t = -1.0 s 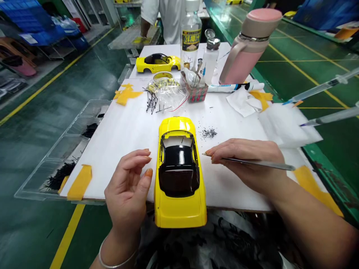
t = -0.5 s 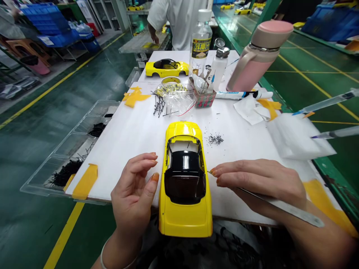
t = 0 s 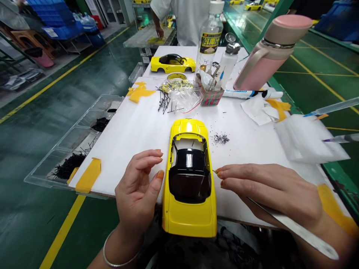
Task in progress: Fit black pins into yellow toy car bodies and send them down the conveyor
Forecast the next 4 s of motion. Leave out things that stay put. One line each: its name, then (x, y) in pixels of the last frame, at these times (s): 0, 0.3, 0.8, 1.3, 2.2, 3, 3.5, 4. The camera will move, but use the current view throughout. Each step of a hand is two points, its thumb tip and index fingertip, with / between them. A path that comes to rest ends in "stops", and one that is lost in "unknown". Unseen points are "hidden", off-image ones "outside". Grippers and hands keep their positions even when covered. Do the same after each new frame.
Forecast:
metal tweezers: (278, 216) (279, 214) (284, 199) (284, 197) (279, 194) (280, 187) (275, 186) (277, 184)
right hand: (235, 182)/(223, 184) (233, 183)/(224, 184) (236, 177)/(227, 183) (236, 177)/(227, 183) (232, 178)/(226, 183) (232, 176)/(229, 181) stops

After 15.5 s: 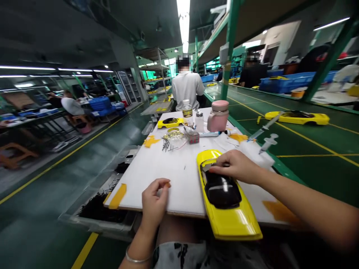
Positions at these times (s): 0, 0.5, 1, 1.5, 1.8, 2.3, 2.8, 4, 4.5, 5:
yellow toy car body with black roof: (223, 191) (219, 177) (219, 175) (219, 175) (219, 175) (223, 176) (222, 177) (219, 174) stops
metal tweezers: hidden hidden (237, 145) (338, 152) (273, 153) (274, 145) (288, 152) (268, 178) (260, 180) (265, 178)
syringe with purple needle: (268, 143) (268, 143) (268, 143) (268, 143) (268, 143) (287, 140) (284, 149) (232, 170) (224, 171) (228, 170)
left hand: (166, 184)/(168, 183) (163, 164)/(166, 164) (172, 151)/(168, 150) (165, 152)/(167, 151) (210, 170)/(213, 161) (226, 181)/(243, 180) (219, 177)/(245, 173) (202, 143)/(201, 146) stops
right hand: (207, 168)/(223, 173) (210, 157)/(221, 166) (228, 142)/(233, 153) (301, 136)/(305, 137) (263, 152)/(262, 150) (264, 145)/(267, 145) (265, 152)/(267, 137) (258, 172)/(256, 181) (247, 174)/(245, 181) (252, 171)/(250, 180)

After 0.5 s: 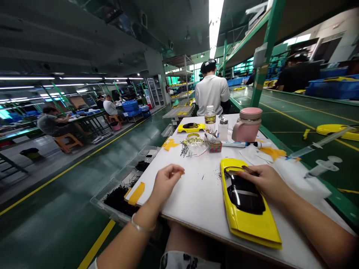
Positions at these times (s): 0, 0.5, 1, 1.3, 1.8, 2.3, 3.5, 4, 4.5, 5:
metal tweezers: hidden (274, 164) outside (333, 182) (335, 171) outside (330, 221) (315, 220) (324, 220) outside
syringe with purple needle: (322, 167) (322, 167) (322, 167) (322, 167) outside outside (271, 197) (258, 195) (263, 195) (288, 202)
left hand: (183, 171)/(185, 171) (191, 157)/(188, 156) (184, 158)/(186, 157) (235, 188)/(240, 178) (257, 207)/(283, 211) (247, 199)/(285, 202) (227, 154)/(226, 157) (228, 156)/(228, 160) stops
right hand: (236, 172)/(249, 184) (262, 158)/(267, 172) outside (315, 179)/(313, 175) (318, 169)/(323, 169) (321, 181)/(326, 160) (311, 207)/(307, 218) (292, 205)/(288, 214) (300, 204)/(296, 214) (339, 208)/(335, 218)

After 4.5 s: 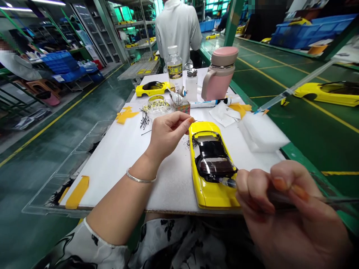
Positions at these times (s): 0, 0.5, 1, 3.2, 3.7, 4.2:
metal tweezers: (325, 200) outside outside hidden hidden hidden
syringe with purple needle: hidden (286, 184) hidden hidden hidden (301, 112)
left hand: (194, 120)/(194, 124) (194, 121)/(194, 125) (192, 121)/(193, 124) (125, 96)/(127, 101) (141, 113)/(139, 119) (152, 138)/(155, 139)
right hand: (288, 177)/(279, 193) (334, 172)/(325, 186) (306, 165)/(296, 180) unknown

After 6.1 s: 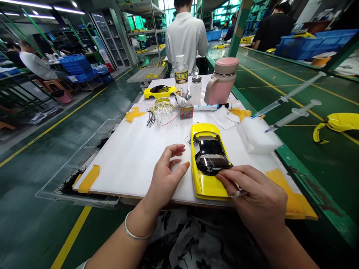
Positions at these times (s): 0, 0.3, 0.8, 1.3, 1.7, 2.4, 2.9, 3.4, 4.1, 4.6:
yellow toy car body with black roof: (211, 158) (211, 158) (212, 159) (211, 159) (211, 158) (164, 165) stops
metal tweezers: (238, 194) (237, 192) (261, 199) (259, 184) (240, 174) (186, 186) (241, 141) (216, 142) (206, 147) (207, 147)
left hand: (190, 162)/(185, 147) (200, 168)/(195, 136) (199, 168)/(196, 137) (202, 169)/(194, 138) (209, 168)/(192, 138) (155, 172)/(140, 148) (144, 135)/(136, 118) (155, 131)/(153, 122) (149, 128)/(146, 118) (147, 129)/(145, 118)
right hand: (222, 174)/(219, 175) (223, 173)/(220, 173) (239, 177)/(235, 172) (235, 174)/(231, 164) (225, 176)/(231, 153) (181, 183)/(180, 158) (219, 134)/(214, 146) (195, 146)/(198, 146) (192, 150)/(190, 151) (192, 150)/(191, 152)

